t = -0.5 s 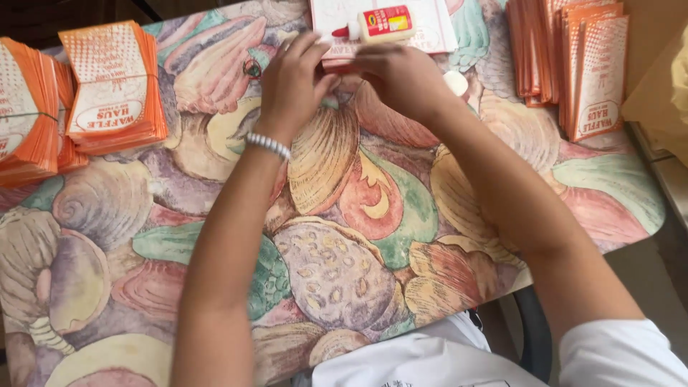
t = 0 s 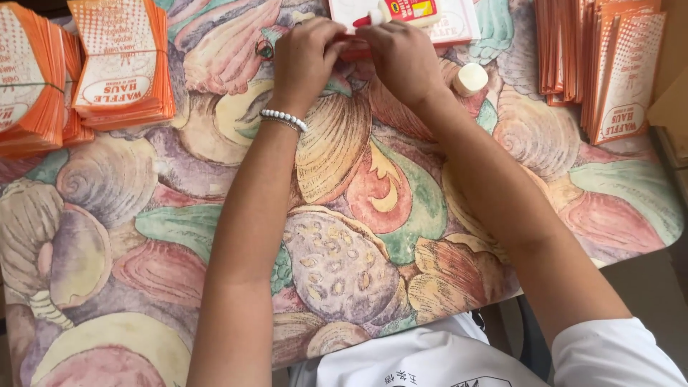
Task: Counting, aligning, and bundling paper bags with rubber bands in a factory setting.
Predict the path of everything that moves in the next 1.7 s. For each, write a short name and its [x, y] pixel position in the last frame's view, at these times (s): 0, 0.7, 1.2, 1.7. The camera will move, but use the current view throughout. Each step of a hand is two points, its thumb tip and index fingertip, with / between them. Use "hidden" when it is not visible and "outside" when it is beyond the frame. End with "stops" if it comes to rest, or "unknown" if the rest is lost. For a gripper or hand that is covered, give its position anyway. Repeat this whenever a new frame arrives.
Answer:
orange and white printed paper bag sheet: [430, 26] [400, 19] [400, 21] [379, 35]
left hand: [347, 44]/[346, 31] [357, 43]/[351, 45] [361, 49]/[350, 39] [346, 31]/[341, 36]
right hand: [365, 39]/[351, 37] [379, 38]/[362, 40] [366, 38]/[362, 39] [434, 24]/[423, 13]

